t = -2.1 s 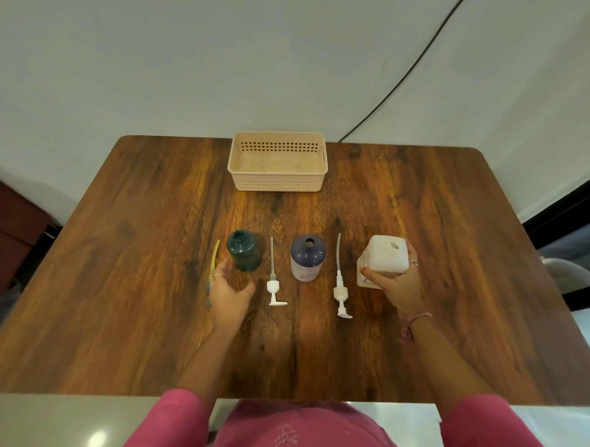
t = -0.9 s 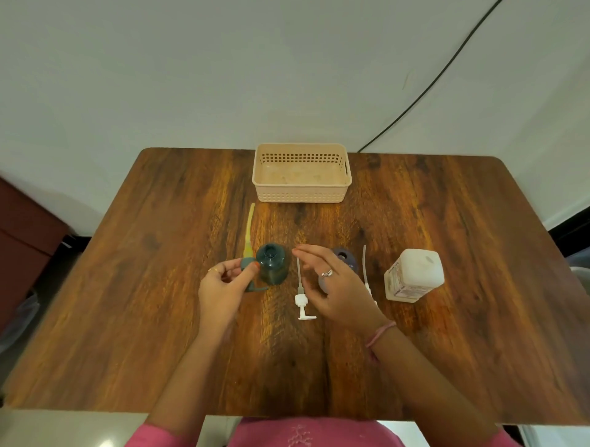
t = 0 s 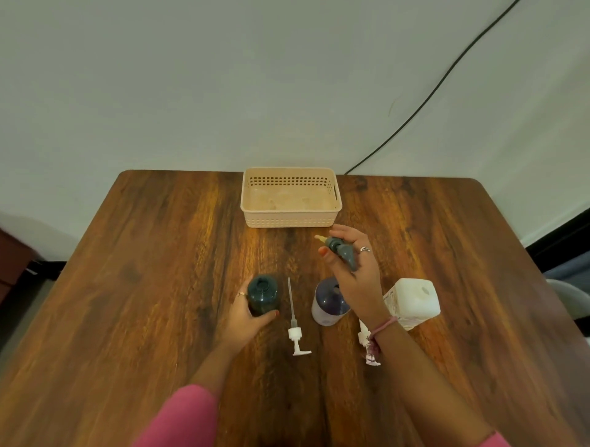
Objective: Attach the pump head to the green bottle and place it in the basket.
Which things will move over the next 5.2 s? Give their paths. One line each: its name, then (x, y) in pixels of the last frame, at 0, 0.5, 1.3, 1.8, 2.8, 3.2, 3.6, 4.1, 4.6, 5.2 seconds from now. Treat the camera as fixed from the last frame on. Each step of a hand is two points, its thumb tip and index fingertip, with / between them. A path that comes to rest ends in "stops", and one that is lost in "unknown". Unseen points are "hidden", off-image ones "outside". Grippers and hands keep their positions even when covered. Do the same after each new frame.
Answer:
green translucent bottle: (263, 295) (267, 265) (295, 177) (315, 158) (315, 153) (314, 154) (311, 149) (312, 154) (312, 151) (306, 160)
green pump head with yellow tube: (337, 247) (363, 173) (363, 63) (340, 79) (338, 84) (338, 84) (332, 78) (334, 84) (330, 79) (321, 95)
left hand: (278, 315)/(253, 282) (286, 285)/(261, 255) (319, 201)/(277, 166) (343, 183)/(294, 142) (344, 176)/(291, 137) (344, 176)/(291, 139) (341, 173)/(288, 136) (345, 178)/(292, 141) (346, 175)/(291, 141) (335, 182)/(285, 151)
right hand: (328, 249)/(336, 231) (359, 180)/(365, 165) (351, 68)/(356, 48) (332, 89)/(329, 66) (320, 105)/(322, 78) (322, 107)/(317, 83) (314, 101)/(310, 75) (299, 96)/(309, 89) (309, 101)/(312, 94) (297, 117)/(306, 91)

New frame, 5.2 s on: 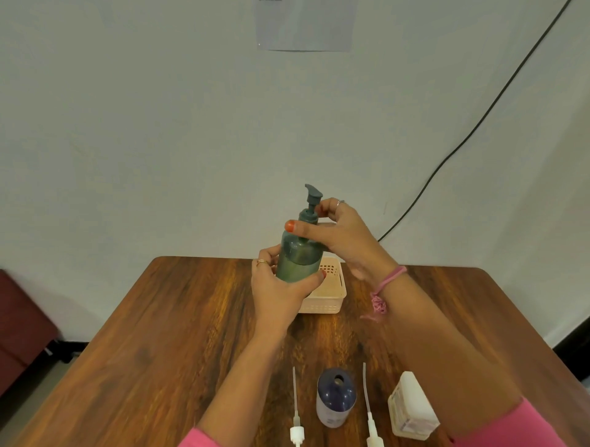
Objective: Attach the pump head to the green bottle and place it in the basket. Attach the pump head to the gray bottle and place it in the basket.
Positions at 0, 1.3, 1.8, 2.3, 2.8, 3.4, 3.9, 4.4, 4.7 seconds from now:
green translucent bottle: (301, 255) (286, 260) (279, 257) (271, 256) (271, 255) (272, 277) stops
green pump head with yellow tube: (310, 211) (289, 212) (284, 209) (272, 215) (274, 230) (273, 258) stops
left hand: (324, 272)/(286, 247) (303, 277)/(285, 247) (295, 272)/(279, 244) (282, 271)/(273, 246) (241, 286)/(237, 273) (234, 302)/(235, 292) (230, 304)/(232, 294) (246, 327)/(249, 316) (261, 370)/(263, 354)
right hand: (291, 227)/(300, 208) (286, 224)/(272, 216) (271, 213)/(272, 215) (256, 255)/(274, 220) (260, 257)/(279, 234) (263, 279)/(279, 262) (265, 280)/(282, 260) (272, 317)/(277, 301) (296, 397)/(283, 380)

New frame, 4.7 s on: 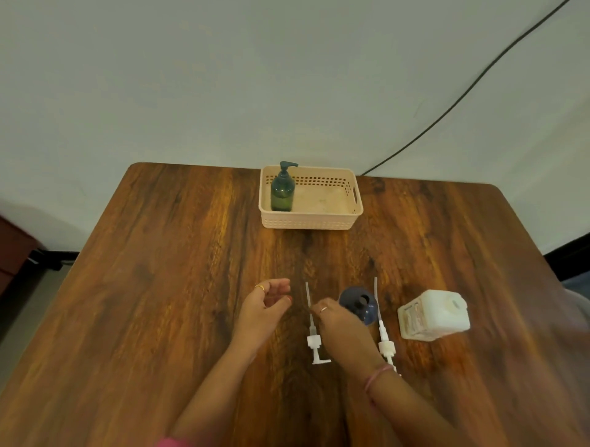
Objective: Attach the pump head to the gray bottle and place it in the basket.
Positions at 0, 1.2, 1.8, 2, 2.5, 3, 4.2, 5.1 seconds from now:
gray-blue round bottle: (358, 306) (350, 303) (349, 287) (355, 275) (366, 262) (365, 261) (346, 243) (341, 249)
white pump head with straight tube: (314, 339) (417, 257) (413, 237) (396, 240) (392, 234) (389, 229) (369, 211) (365, 216)
left hand: (288, 297)/(289, 281) (373, 328)/(342, 287) (380, 308)/(341, 272) (391, 295)/(345, 256) (409, 283)/(352, 236) (408, 283)/(360, 233) (380, 259)/(335, 215) (379, 270)/(337, 220)
right hand: (324, 320)/(308, 303) (421, 264)/(419, 247) (416, 248)/(413, 223) (398, 251)/(392, 225) (387, 250)/(390, 220) (375, 247)/(376, 228) (366, 224)/(353, 194) (335, 229)/(344, 210)

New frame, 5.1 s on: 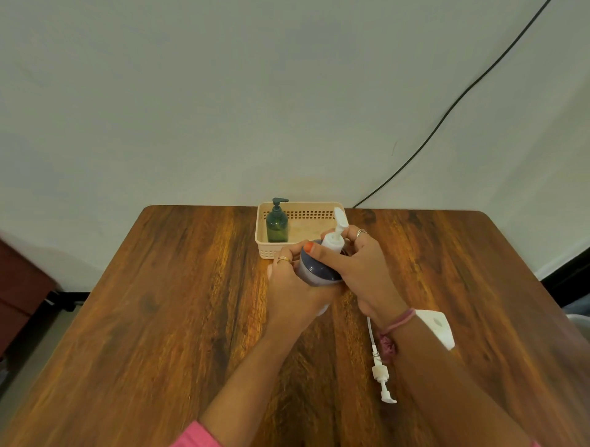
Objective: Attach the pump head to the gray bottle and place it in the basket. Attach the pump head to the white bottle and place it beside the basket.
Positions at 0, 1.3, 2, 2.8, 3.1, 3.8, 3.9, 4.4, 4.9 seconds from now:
gray-blue round bottle: (319, 268) (324, 263) (329, 215) (317, 220) (317, 220) (322, 222) stops
white pump head with straight tube: (335, 238) (331, 227) (337, 191) (321, 204) stops
white pump head with long curved tube: (380, 371) (380, 371) (380, 371) (380, 371) (380, 371) (380, 371) (379, 366) (408, 350) (503, 296)
left hand: (351, 285)/(314, 244) (329, 279)/(317, 236) (303, 245)/(297, 230) (287, 269)/(288, 255) (293, 271)/(295, 258) (343, 319)/(346, 304) (352, 327)/(354, 312) (386, 351)/(374, 322) (438, 353)/(415, 309)
right hand: (309, 250)/(319, 234) (327, 286)/(333, 230) (319, 222)/(340, 196) (308, 228)/(326, 209) (319, 227)/(337, 208) (383, 349)/(368, 333) (389, 382)/(369, 362) (405, 355)/(398, 348) (501, 302)/(505, 290)

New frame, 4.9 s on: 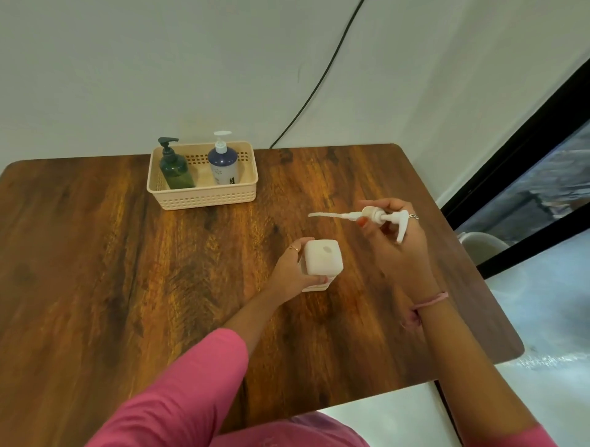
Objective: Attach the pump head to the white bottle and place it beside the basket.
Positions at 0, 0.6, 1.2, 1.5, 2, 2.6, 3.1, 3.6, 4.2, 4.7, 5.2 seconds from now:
white square bottle: (321, 264) (254, 236) (241, 222) (236, 209) (221, 187) (212, 176) (209, 176) (209, 173) stops
white pump head with long curved tube: (372, 215) (349, 176) (275, 167) (254, 143) (232, 116) (213, 91) (217, 92) (223, 87) (214, 86) (224, 88) (218, 88)
left hand: (328, 277)/(312, 240) (265, 245)/(241, 211) (251, 231)/(229, 190) (244, 214)/(221, 172) (230, 186)/(206, 140) (219, 169)/(196, 123) (216, 173)/(193, 122) (217, 168)/(194, 119) (217, 166)/(190, 115) stops
right hand: (364, 219)/(370, 207) (346, 175)/(350, 166) (271, 165)/(269, 160) (244, 138)/(245, 129) (208, 119)/(227, 112) (195, 88)/(200, 81) (179, 104)/(207, 95) (168, 97)/(205, 96) (195, 102)/(199, 78) (191, 100)/(208, 85) (194, 106)/(202, 87)

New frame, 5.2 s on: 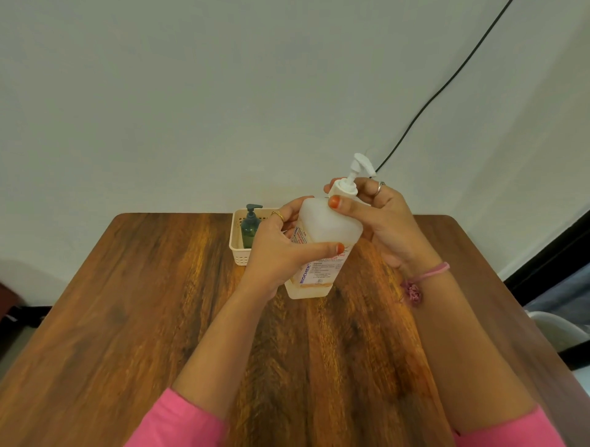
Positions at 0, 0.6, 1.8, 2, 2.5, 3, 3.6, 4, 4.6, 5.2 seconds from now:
white square bottle: (323, 247) (320, 247) (315, 247) (314, 246) (318, 249) (319, 250) (325, 248) (331, 248) (337, 249) (347, 244)
white pump head with long curved tube: (345, 187) (340, 187) (329, 186) (326, 184) (330, 189) (332, 190) (342, 193) (349, 196) (351, 198) (353, 202)
left hand: (338, 248)/(314, 201) (336, 248)/(309, 204) (329, 248)/(301, 207) (332, 246)/(301, 206) (332, 251)/(305, 209) (334, 250)/(305, 210) (341, 250)/(314, 208) (345, 252)/(320, 211) (352, 253)/(327, 213) (358, 254)/(330, 215)
right hand: (333, 203)/(333, 186) (331, 197)/(336, 185) (318, 196)/(331, 187) (320, 196)/(326, 173) (322, 200)/(324, 177) (317, 204)/(337, 188) (323, 208)/(346, 194) (333, 211)/(347, 196) (341, 213)/(344, 193) (362, 216)/(362, 197)

